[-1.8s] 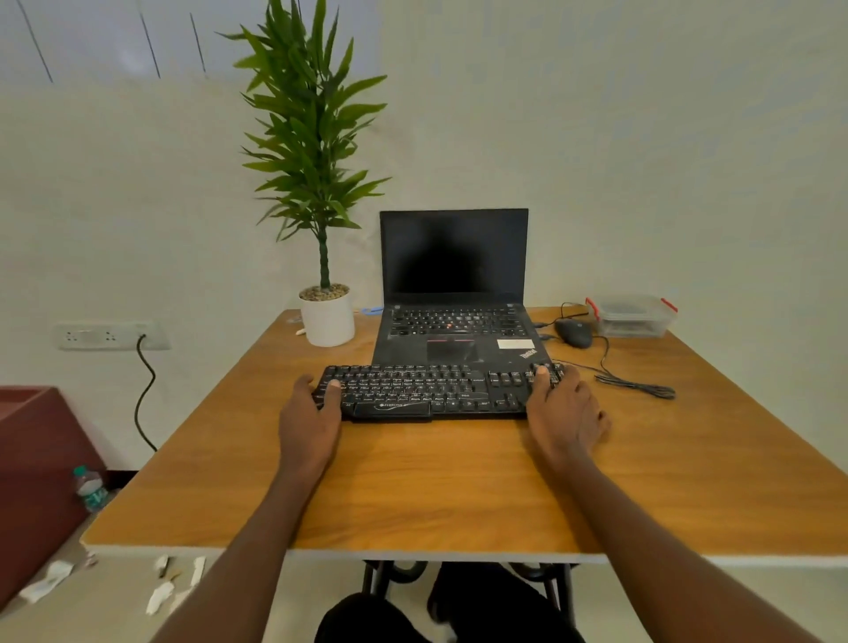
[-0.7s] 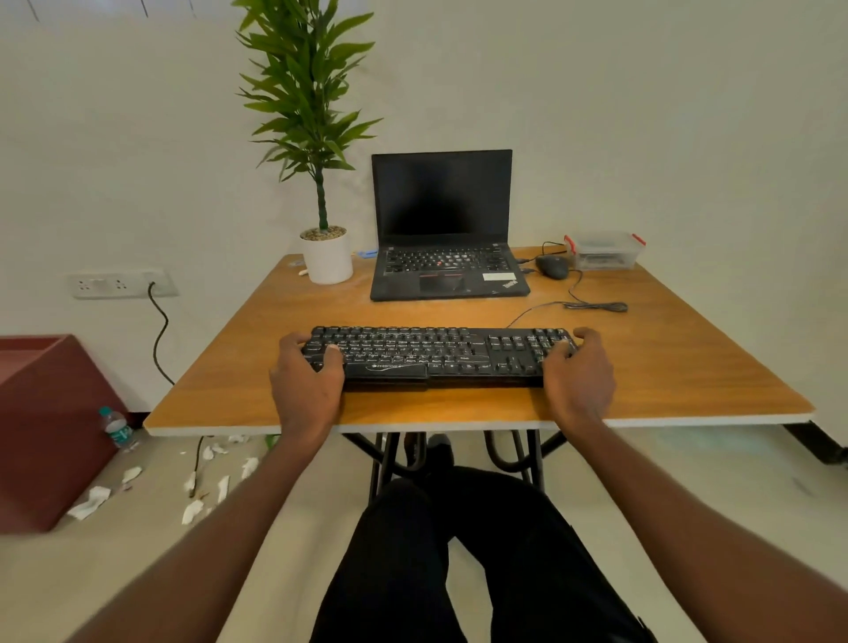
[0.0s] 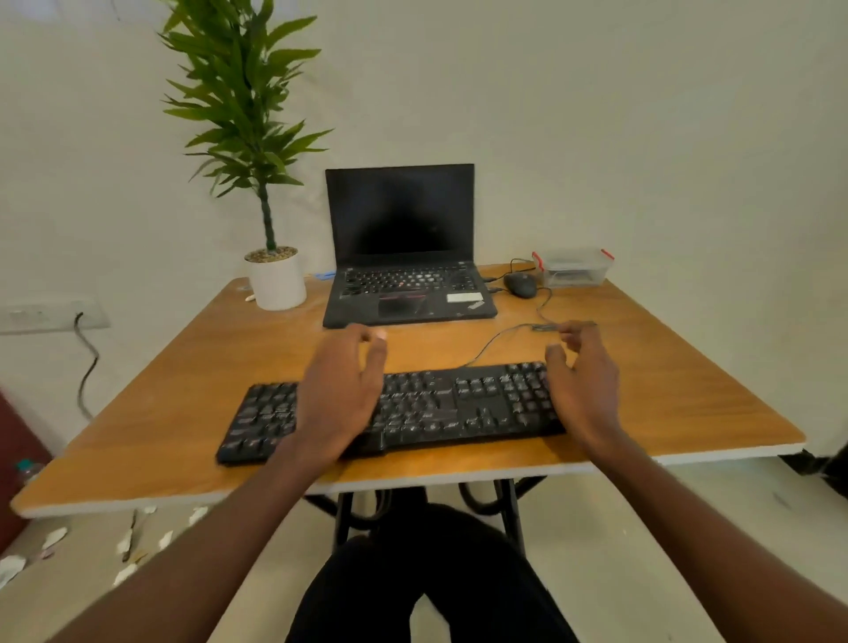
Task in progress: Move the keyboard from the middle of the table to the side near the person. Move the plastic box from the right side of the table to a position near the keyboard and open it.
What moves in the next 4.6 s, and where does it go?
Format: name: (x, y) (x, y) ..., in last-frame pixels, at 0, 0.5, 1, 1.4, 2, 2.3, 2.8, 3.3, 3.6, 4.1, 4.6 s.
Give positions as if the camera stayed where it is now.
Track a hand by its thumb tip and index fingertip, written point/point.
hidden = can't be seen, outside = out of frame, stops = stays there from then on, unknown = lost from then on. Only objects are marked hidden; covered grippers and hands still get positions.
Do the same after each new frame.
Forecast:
clear plastic box with red latches: (574, 270) (574, 270) (579, 268) (619, 301) (639, 357) (643, 356) (645, 356) (651, 357) (654, 355) (671, 354) (671, 354)
clear plastic lid: (574, 257) (574, 257) (572, 253) (615, 283) (630, 334) (630, 333) (625, 335) (630, 334) (626, 329) (639, 314) (665, 386)
left hand: (381, 332)/(379, 334) (566, 255)/(559, 272) (579, 257)/(559, 261) (615, 287)/(603, 273) (607, 354)/(593, 336) (589, 326)/(583, 332) (567, 338)/(569, 329) (571, 333)/(571, 343) (585, 327)/(580, 345) (611, 319)/(599, 323) (620, 392)/(621, 367)
right hand: (557, 344)/(562, 327) (620, 276)/(621, 268) (600, 257)/(594, 258) (668, 287)/(661, 284) (697, 337)/(699, 328) (712, 329)/(696, 324) (718, 335)/(692, 339) (729, 346)/(710, 340) (712, 332)/(706, 330) (716, 335)/(726, 315) (764, 371)/(727, 393)

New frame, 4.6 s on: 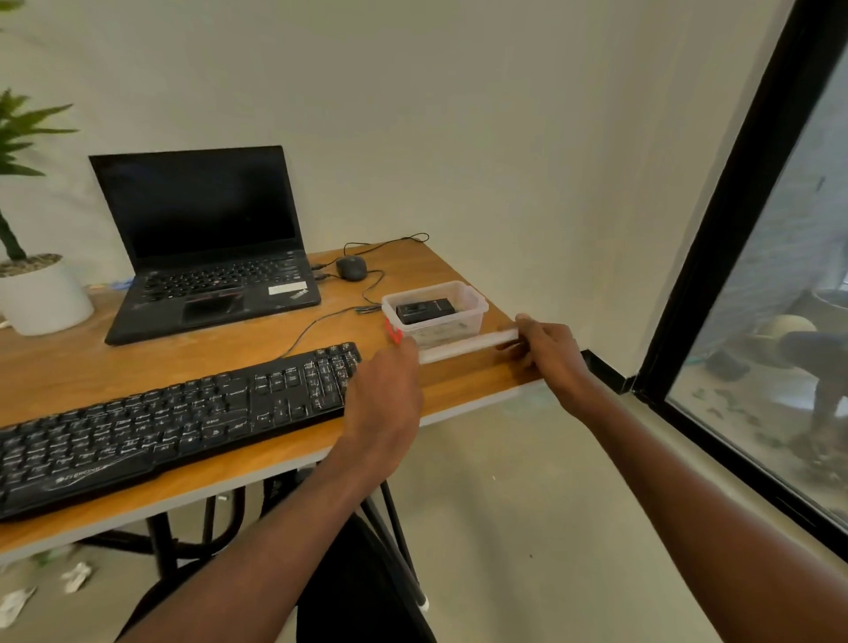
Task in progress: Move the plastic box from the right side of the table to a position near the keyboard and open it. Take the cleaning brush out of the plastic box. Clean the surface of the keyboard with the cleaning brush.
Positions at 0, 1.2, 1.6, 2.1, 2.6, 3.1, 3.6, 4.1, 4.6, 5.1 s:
clear plastic lid: (464, 346) (466, 366) (466, 366) (466, 366) (466, 366) (466, 366) (466, 366) (466, 366) hidden hidden
black cleaning brush: (425, 310) (416, 308) (419, 299) (278, 298) (127, 349) (121, 354) (78, 354) outside outside outside
left hand: (406, 360)/(408, 336) (406, 327)/(399, 297) (406, 330)/(396, 294) (194, 351)/(183, 318) (78, 364)/(99, 348) outside outside outside outside outside
right hand: (523, 319)/(503, 343) (418, 309)/(421, 294) (430, 309)/(430, 289) (277, 308)/(271, 296) (144, 349)/(133, 320) (136, 355)/(141, 329) (94, 350)/(93, 321) outside/(0, 343) outside outside

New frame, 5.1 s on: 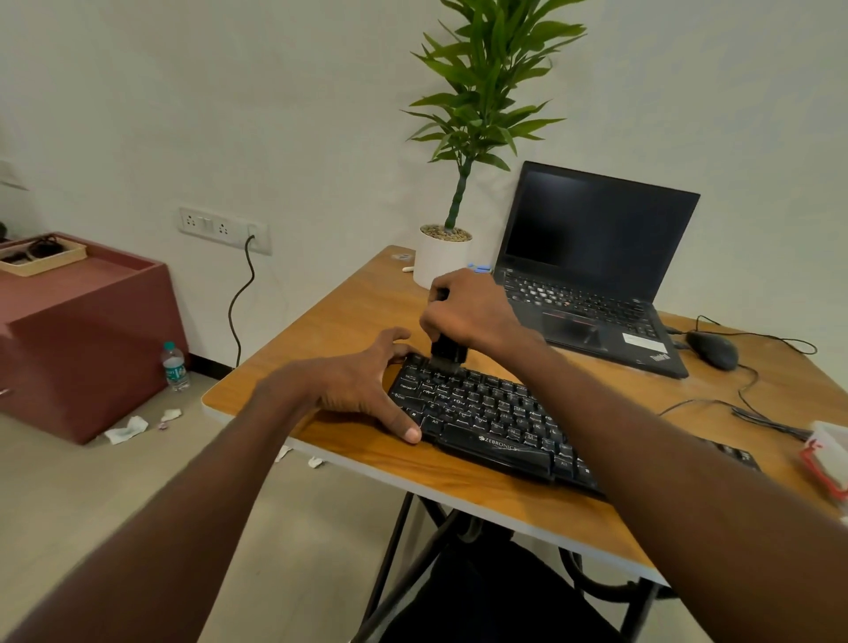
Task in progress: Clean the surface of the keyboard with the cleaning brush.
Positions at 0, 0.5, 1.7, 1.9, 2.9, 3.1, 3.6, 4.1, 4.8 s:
black cleaning brush: (449, 331) (449, 327) (447, 329) (442, 328) (472, 331) (466, 332) (446, 324) (487, 342) (496, 350)
left hand: (416, 441)/(419, 333) (416, 439)/(419, 333) (414, 439)/(419, 335) (416, 440)/(421, 336) (415, 439)/(421, 338) (415, 438)/(420, 338) (415, 440)/(423, 338) (414, 439)/(422, 341) (461, 354)/(443, 336)
right hand: (426, 331)/(428, 319) (434, 320)/(440, 315) (433, 325)/(440, 294) (430, 323)/(436, 291) (447, 324)/(454, 296) (446, 329)/(451, 297) (429, 330)/(434, 293) (468, 346)/(474, 307) (483, 355)/(487, 319)

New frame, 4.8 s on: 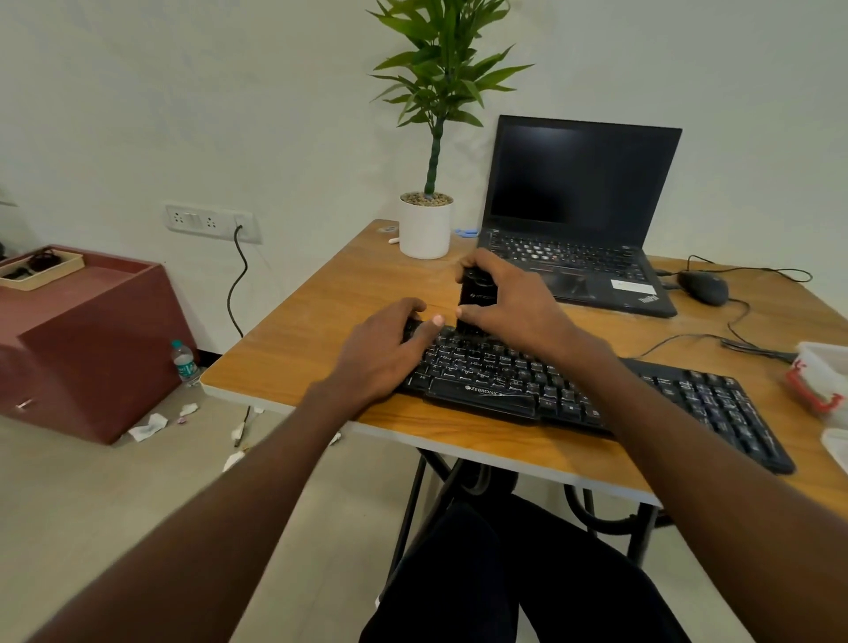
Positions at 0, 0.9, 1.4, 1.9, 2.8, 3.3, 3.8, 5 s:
black cleaning brush: (476, 304) (483, 299) (434, 287) (459, 294) (463, 296) (475, 300) (493, 300) (499, 294)
left hand: (441, 311)/(426, 297) (412, 302)/(416, 299) (403, 294)/(402, 276) (404, 295)/(381, 256) (403, 298)/(393, 265) (403, 298)/(403, 275) (426, 301)/(418, 286) (435, 307)/(429, 294)
right hand: (464, 310)/(464, 274) (471, 297)/(467, 262) (414, 283)/(422, 258) (440, 290)/(444, 257) (452, 292)/(454, 262) (464, 296)/(464, 264) (474, 300)/(479, 269) (482, 299)/(488, 268)

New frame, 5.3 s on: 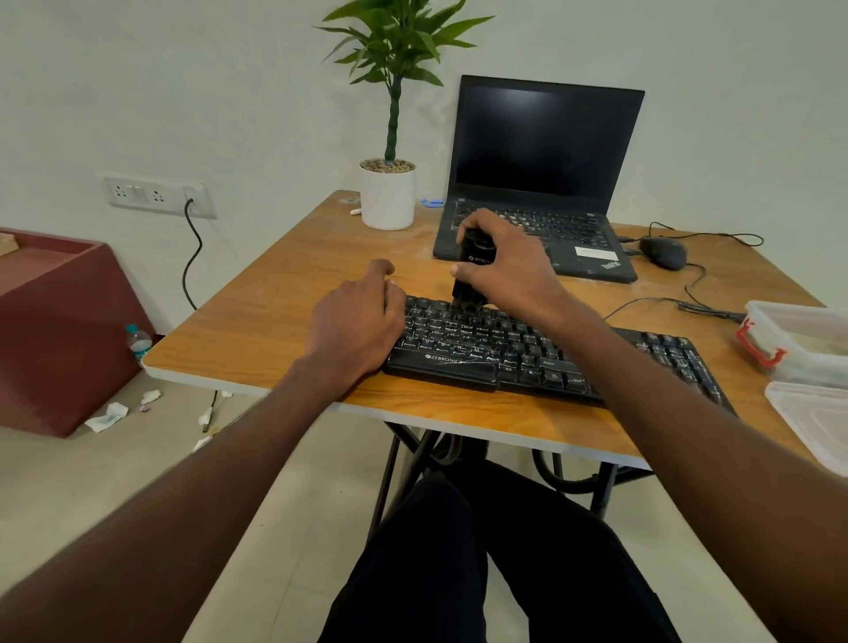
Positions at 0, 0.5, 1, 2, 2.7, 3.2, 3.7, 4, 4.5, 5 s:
black cleaning brush: (473, 268) (492, 266) (514, 275) (550, 287) (536, 272) (523, 283) (585, 286) (607, 281) (677, 297) (694, 298)
left hand: (392, 277)/(388, 265) (393, 278)/(390, 270) (393, 280)/(390, 272) (452, 295)/(441, 285) (453, 296)/(441, 286) (465, 301)/(440, 282) (528, 320)/(496, 299) (522, 332)/(500, 314) (523, 344)/(499, 332) (525, 339)/(502, 335)
right hand: (461, 268)/(465, 237) (476, 275)/(473, 241) (496, 274)/(494, 246) (543, 279)/(543, 253) (521, 266)/(523, 243) (512, 272)/(508, 251) (572, 281)/(589, 238) (604, 270)/(609, 230) (672, 283)/(691, 246) (679, 292)/(691, 258)

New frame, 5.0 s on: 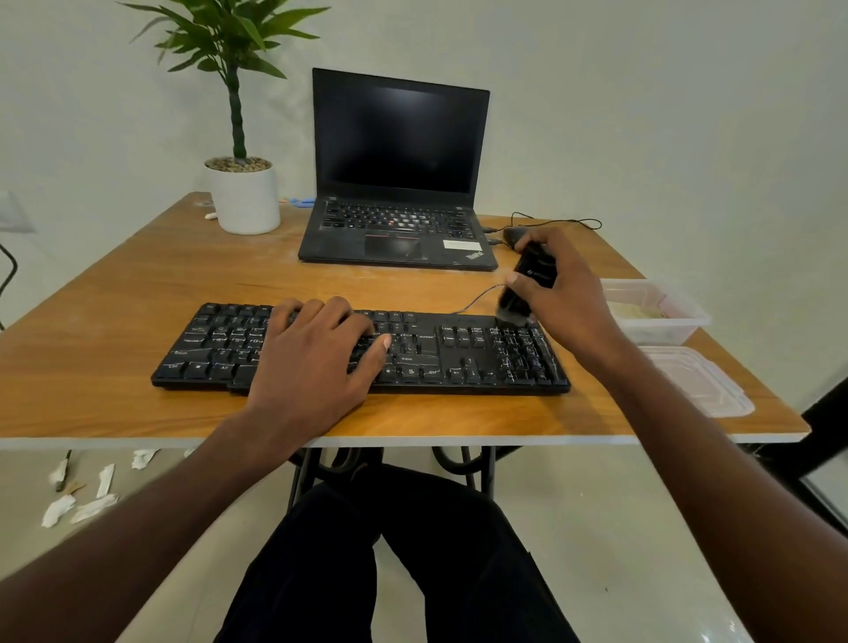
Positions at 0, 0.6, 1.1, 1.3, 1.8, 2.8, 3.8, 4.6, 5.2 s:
black cleaning brush: (526, 282) (511, 288) (531, 284) (534, 286) (532, 289) (527, 288) (534, 285) (351, 277) (200, 271)
left hand: (379, 339)/(363, 336) (380, 340)/(365, 336) (379, 340)/(364, 336) (379, 340)/(365, 336) (380, 343)/(367, 335) (381, 342)/(366, 333) (381, 341)/(366, 334) (197, 326)/(174, 281) (198, 384)/(199, 283)
right hand: (514, 278)/(520, 246) (500, 295)/(495, 264) (516, 285)/(514, 256) (524, 286)/(521, 259) (522, 289)/(519, 258) (518, 292)/(518, 258) (519, 290)/(523, 253) (336, 275)/(345, 217) (192, 274)/(159, 219)

